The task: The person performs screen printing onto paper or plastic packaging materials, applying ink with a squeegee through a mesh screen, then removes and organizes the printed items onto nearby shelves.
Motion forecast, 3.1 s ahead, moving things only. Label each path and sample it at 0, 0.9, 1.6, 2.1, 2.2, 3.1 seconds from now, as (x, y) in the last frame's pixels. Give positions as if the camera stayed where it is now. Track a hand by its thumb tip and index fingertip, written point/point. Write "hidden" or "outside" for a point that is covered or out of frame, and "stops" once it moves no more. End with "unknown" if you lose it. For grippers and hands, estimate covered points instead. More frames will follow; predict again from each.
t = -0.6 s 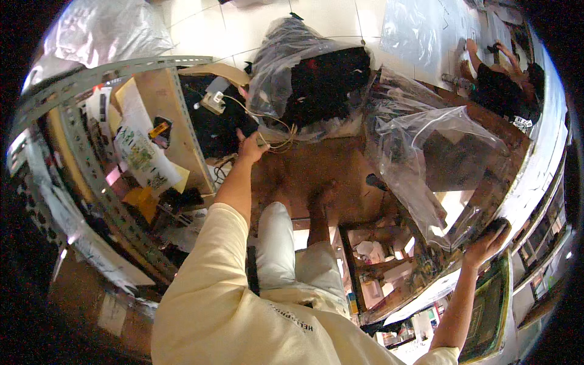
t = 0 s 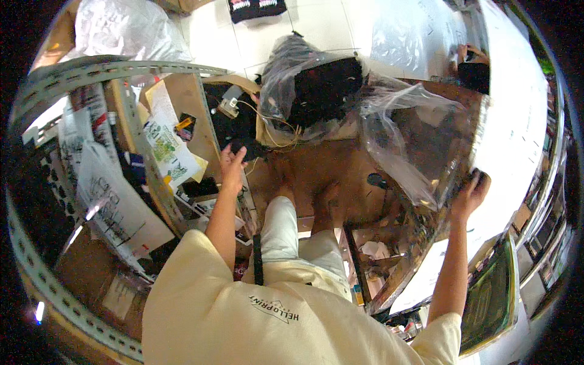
black cloth rag: (237, 148) (440, 307) (425, 321) (417, 329) (418, 328) (416, 322)
left hand: (241, 148)/(237, 148) (434, 302)/(434, 293) (423, 321)/(418, 318) (429, 326)/(418, 328) (430, 325)/(419, 327) (475, 163)/(467, 161)
right hand: (475, 174)/(475, 171) (452, 317)/(456, 306) (419, 329)/(422, 328) (414, 329)/(420, 329) (415, 327)/(420, 327) (419, 327)/(427, 322)

